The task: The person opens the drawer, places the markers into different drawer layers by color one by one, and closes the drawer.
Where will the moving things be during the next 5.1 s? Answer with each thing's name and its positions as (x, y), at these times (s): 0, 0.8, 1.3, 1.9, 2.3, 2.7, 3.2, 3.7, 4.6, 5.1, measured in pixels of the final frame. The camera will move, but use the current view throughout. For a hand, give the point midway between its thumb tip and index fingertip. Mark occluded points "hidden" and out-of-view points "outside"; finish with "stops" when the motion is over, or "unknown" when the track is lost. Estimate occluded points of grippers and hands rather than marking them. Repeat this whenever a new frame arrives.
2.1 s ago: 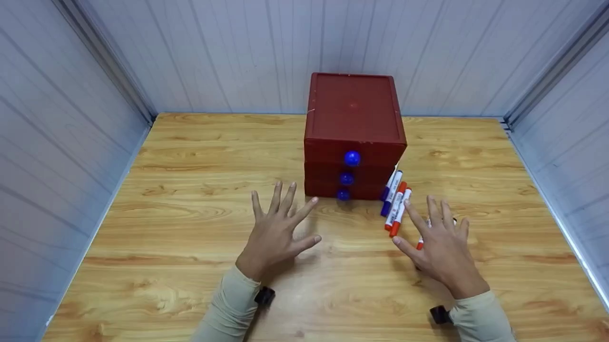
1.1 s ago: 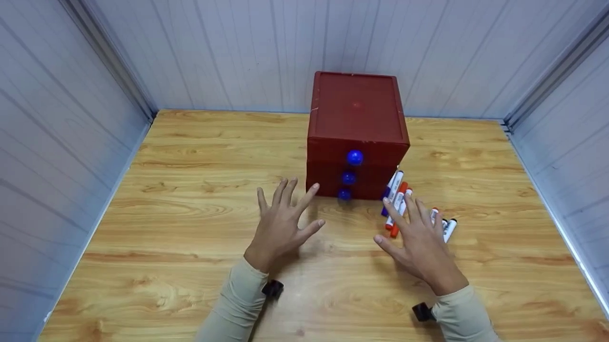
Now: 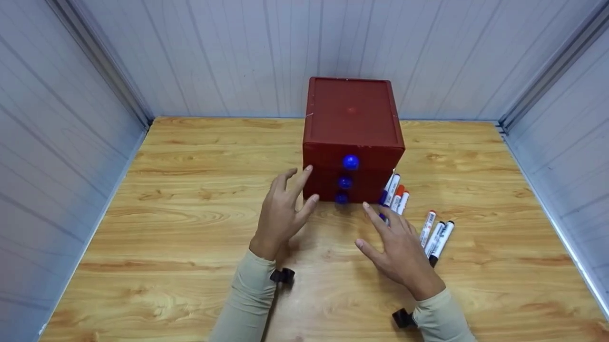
left hand: (310, 180) (310, 155) (312, 147) (317, 147) stops
right hand: (357, 221) (351, 215) (350, 209) (344, 204) (341, 210) (334, 209) (333, 203) stops

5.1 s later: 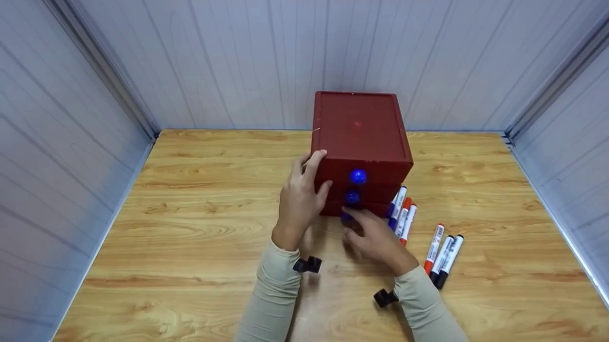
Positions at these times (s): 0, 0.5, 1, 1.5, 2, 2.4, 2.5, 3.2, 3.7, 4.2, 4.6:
red plastic drawer with blue knob: (348, 211) (350, 215) (351, 222) (351, 225) (351, 230) (352, 234) (352, 235) (351, 237) stops
right hand: (340, 217) (340, 228) (340, 241) (341, 249) (340, 260) (342, 270) (342, 272) (341, 280) (343, 281) (345, 285) (351, 281)

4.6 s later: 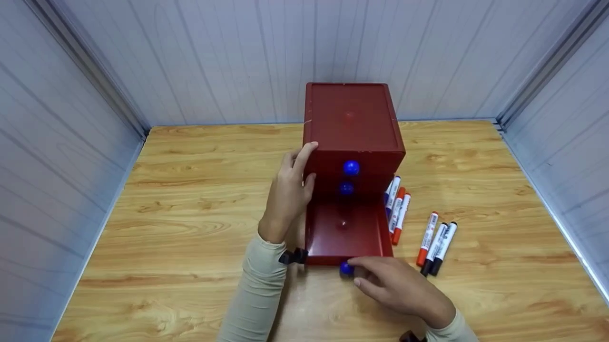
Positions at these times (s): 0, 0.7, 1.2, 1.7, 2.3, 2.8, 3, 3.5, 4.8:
white marker with black cap: (443, 248) (443, 248) (443, 248) (443, 248) (435, 250) (436, 250) (434, 250) (431, 249) (435, 235)
right hand: (347, 271) (384, 240) (414, 232) (439, 233) (438, 237) (441, 237) (440, 237) (436, 238) (445, 222)

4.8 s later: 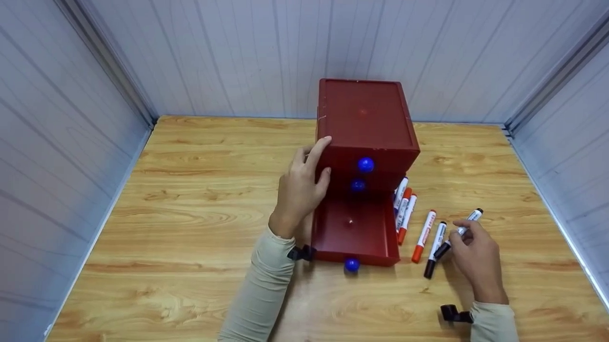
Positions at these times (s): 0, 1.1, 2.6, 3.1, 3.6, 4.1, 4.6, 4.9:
white marker with black cap: (459, 233) (441, 217) (407, 205) (393, 204) (382, 205) (374, 204) (373, 201) (367, 199)
right hand: (451, 224) (438, 211) (403, 202) (386, 204) (375, 204) (367, 206) (366, 202) (361, 205)

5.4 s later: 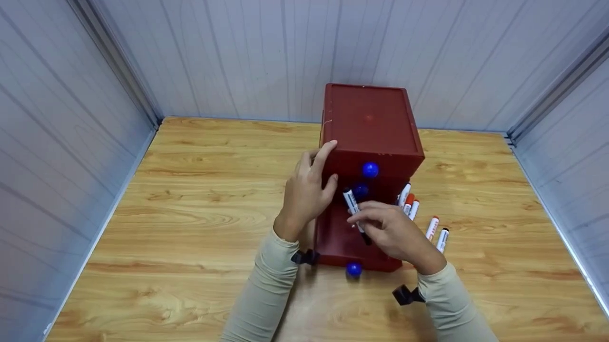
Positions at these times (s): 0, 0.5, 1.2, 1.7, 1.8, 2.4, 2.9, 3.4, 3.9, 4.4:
white marker with black cap: (357, 216) (348, 221) (343, 222) (334, 227) (329, 230) stops
right hand: (351, 222) (339, 227) (333, 231) (329, 233) (329, 234) (339, 231) (357, 224) (373, 224) (389, 223) (400, 226)

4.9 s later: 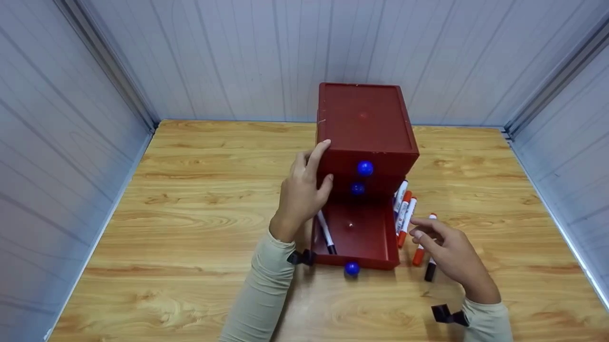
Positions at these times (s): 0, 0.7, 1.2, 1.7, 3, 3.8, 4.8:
white marker with black cap: (432, 263) (432, 263) (432, 263) (432, 263) (432, 263) (436, 253) (444, 261)
right hand: (409, 225) (419, 227) (426, 229) (434, 229) (437, 237) (435, 236) (439, 243)

